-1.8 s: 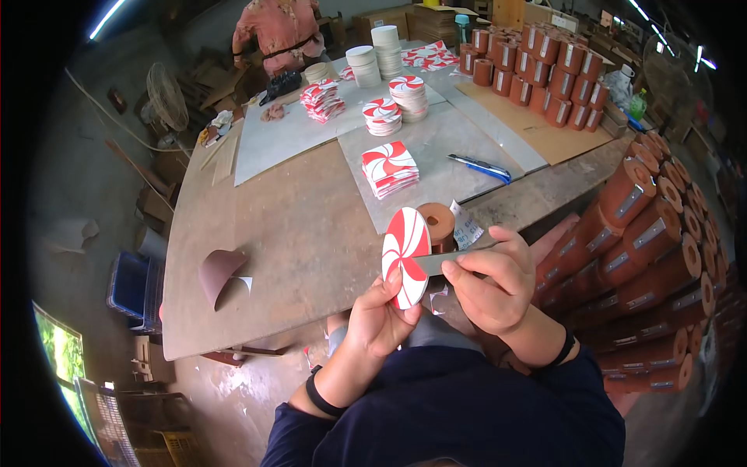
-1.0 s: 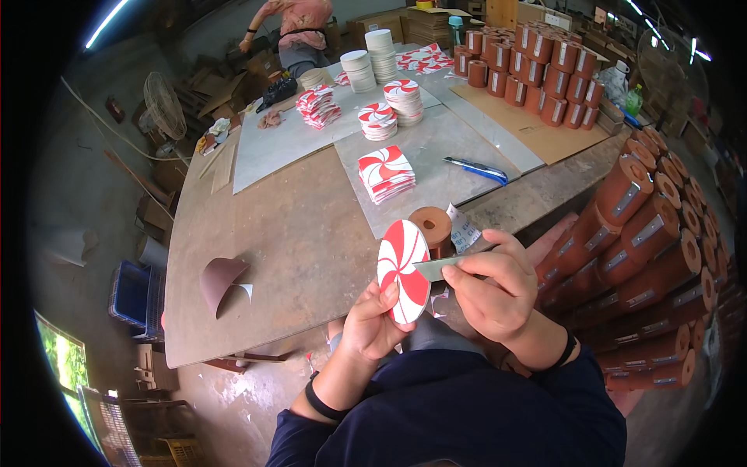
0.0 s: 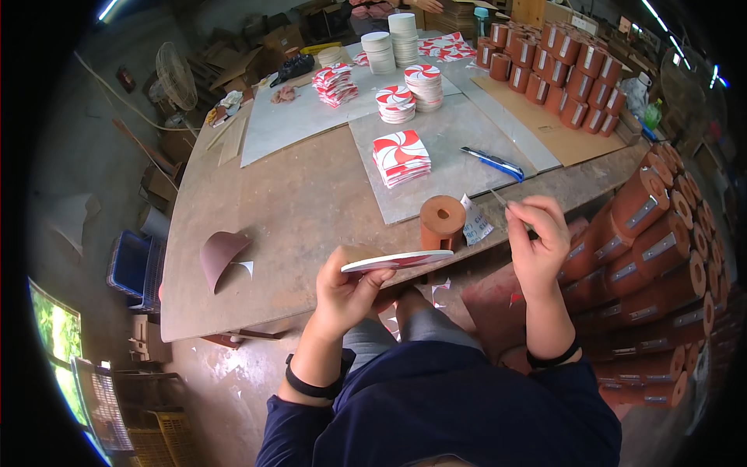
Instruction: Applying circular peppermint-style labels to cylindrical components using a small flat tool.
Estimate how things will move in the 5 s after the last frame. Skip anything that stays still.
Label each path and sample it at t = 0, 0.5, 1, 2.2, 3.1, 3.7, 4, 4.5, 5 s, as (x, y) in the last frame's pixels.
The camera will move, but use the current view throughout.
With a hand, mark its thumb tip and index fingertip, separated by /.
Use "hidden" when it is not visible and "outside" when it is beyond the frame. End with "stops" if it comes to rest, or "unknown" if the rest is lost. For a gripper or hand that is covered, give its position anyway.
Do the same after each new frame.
red and white peppermint disc: (398, 260) (350, 260) (355, 251) (382, 265) (378, 261) (366, 251) (366, 247) (370, 234) (368, 239)
flat metal blade: (501, 200) (492, 187) (481, 180) (477, 194) stops
folded sandpaper with printed backing: (475, 221) (475, 221) (475, 221) (448, 224) (415, 210) (415, 256) (415, 244) (427, 223) (403, 287)
left hand: (389, 270)/(377, 263) (341, 270)/(344, 249) (346, 260)/(353, 246) (379, 272)/(373, 250) (364, 263)/(379, 235) (343, 257)/(371, 229) (344, 250)/(367, 231) (353, 241)/(365, 223) (362, 246)/(350, 224)
right hand: (510, 211)/(514, 206) (488, 192)/(492, 186) (480, 192)/(482, 178) (447, 259)/(434, 215) (425, 248)/(400, 219) (416, 279)/(393, 255) (411, 273)/(396, 245) (421, 256)/(403, 223) (415, 292)/(387, 275)

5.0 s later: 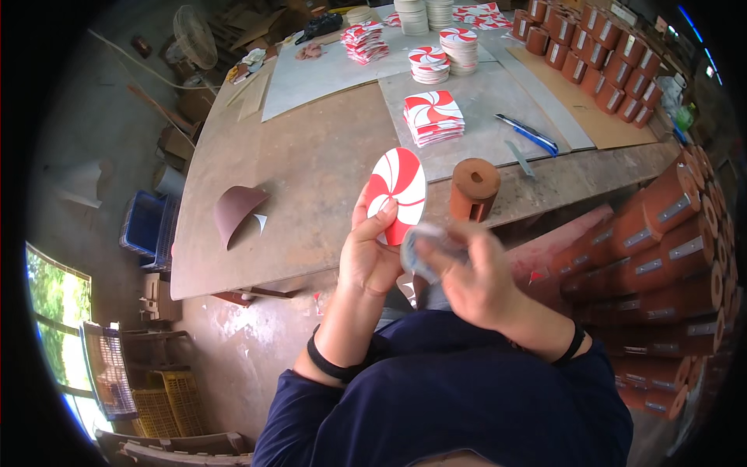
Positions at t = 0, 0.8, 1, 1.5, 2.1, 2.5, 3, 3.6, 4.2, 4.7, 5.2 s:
red and white peppermint disc: (396, 196) (420, 202) (418, 204) (408, 199) (398, 191) (416, 194) (404, 191) (401, 190) (414, 189) (407, 188) (419, 185)
folded sandpaper with printed backing: (430, 251) (477, 173) (477, 185) (468, 194) (422, 254) (476, 174) (435, 254) (473, 195) (470, 184) (467, 183) (478, 182)
left hand: (389, 203)/(377, 180) (396, 205)/(404, 188) (398, 206)/(400, 184) (388, 205)/(384, 184) (385, 201)/(382, 184) (403, 206)/(400, 189) (404, 207)/(384, 181) (397, 202)/(381, 185) (397, 199)/(404, 186) (397, 198)/(393, 178) (389, 196)/(402, 184)
right hand: (444, 257)/(418, 235) (476, 204)/(459, 166) (476, 213)/(458, 178) (469, 225)/(453, 192) (437, 260)/(421, 238) (473, 204)/(460, 172) (453, 259)/(434, 234) (463, 229)/(451, 195) (464, 212)/(451, 178) (461, 213)/(446, 180) (473, 211)/(458, 179)

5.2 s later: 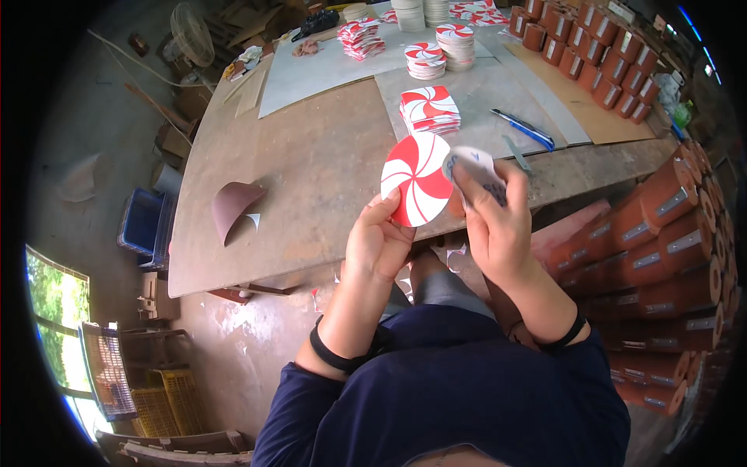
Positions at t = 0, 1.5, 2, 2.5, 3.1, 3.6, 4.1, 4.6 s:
red and white peppermint disc: (417, 179) (423, 184) (418, 186) (412, 179) (406, 174) (406, 174) (410, 181) (402, 178)
folded sandpaper with printed backing: (475, 174) (479, 171) (475, 181) (465, 175) (463, 180) (467, 192) (474, 171) (471, 189)
left hand: (387, 189)/(400, 178) (405, 197)/(395, 176) (411, 201)/(397, 186) (398, 192)/(403, 181) (396, 187)/(403, 173) (400, 189)/(410, 175) (421, 197)/(415, 179) (403, 186)/(413, 179)
right hand: (470, 204)/(456, 171) (473, 201)/(461, 165) (474, 208)/(459, 172) (463, 205)/(448, 171) (458, 213)/(446, 177) (458, 219)/(451, 183) (470, 204)/(458, 166) (466, 220)/(450, 185)

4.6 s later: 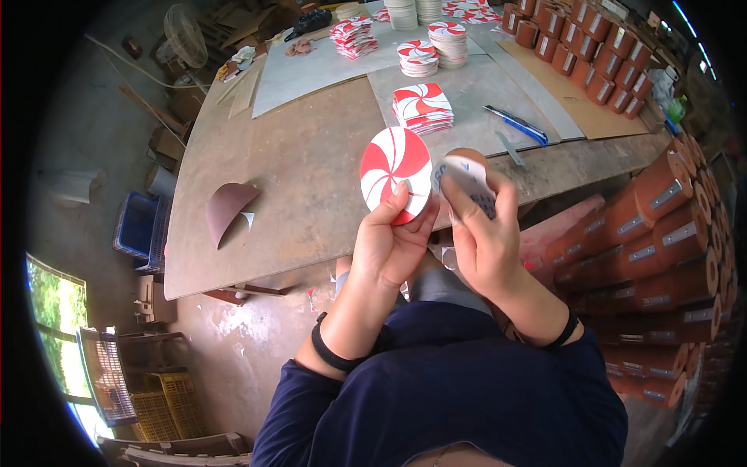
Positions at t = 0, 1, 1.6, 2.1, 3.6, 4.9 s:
red and white peppermint disc: (396, 175) (395, 177) (394, 176) (396, 166) (428, 183) (383, 178)
folded sandpaper with printed backing: (465, 184) (456, 178) (456, 182) (504, 156) (526, 142) (523, 155)
left hand: (397, 183)/(407, 176) (393, 183)/(407, 175) (389, 180)/(409, 173) (392, 185)/(400, 167) (418, 209)/(392, 175) (349, 169)/(376, 154)
right hand: (460, 216)/(444, 181) (447, 214)/(435, 180) (447, 214)/(435, 179) (491, 173)/(509, 132) (506, 161)/(524, 126) (508, 172)/(515, 157)

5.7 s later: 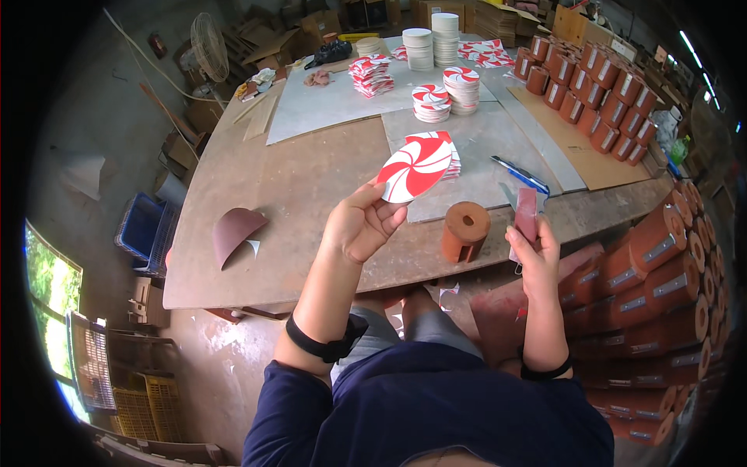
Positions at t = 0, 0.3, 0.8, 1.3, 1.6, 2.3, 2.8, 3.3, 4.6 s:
red and white peppermint disc: (413, 169) (408, 163) (426, 198) (424, 213) (419, 211) (417, 214) (416, 216) (429, 231) (438, 240)
folded sandpaper with printed backing: (525, 215) (526, 214) (486, 212) (479, 219) (478, 230) (470, 226) (513, 199) (515, 212) (510, 195)
left hand: (375, 185)/(391, 174) (381, 186)/(390, 178) (419, 211)/(408, 188) (413, 206)/(411, 190) (409, 205)/(415, 189) (407, 207)/(403, 187) (408, 212)/(392, 185) (422, 229)/(402, 188) (435, 252)/(435, 240)
right hand: (511, 230)/(515, 222) (512, 229)/(514, 217) (476, 237)/(474, 197) (471, 251)/(456, 213) (468, 261)/(450, 226) (466, 251)/(449, 220) (462, 231)/(498, 176) (469, 238)/(513, 182) (469, 233)/(505, 174)

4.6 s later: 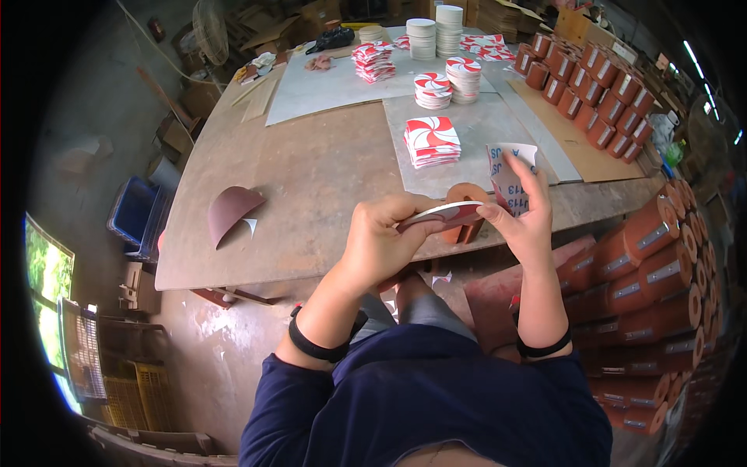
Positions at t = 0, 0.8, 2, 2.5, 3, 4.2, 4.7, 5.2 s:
red and white peppermint disc: (441, 215) (394, 172) (435, 167) (436, 167) (435, 160) (397, 104) (422, 91) (421, 94)
folded sandpaper with printed backing: (511, 174) (531, 192) (491, 179) (452, 222) (459, 221) (506, 211) (497, 223) (496, 231)
left hand: (438, 226)/(438, 214) (374, 173)/(369, 155) (419, 179)/(423, 168) (420, 182)/(424, 170) (421, 179)/(419, 168) (384, 102)/(384, 97) (404, 82)/(395, 78) (414, 75)/(414, 80)
right hand: (471, 209)/(506, 154) (507, 205)/(528, 177) (477, 199)/(481, 169) (444, 241)/(441, 209) (449, 243)/(448, 214) (492, 222)/(498, 210) (485, 235)/(490, 222) (484, 242)/(487, 235)

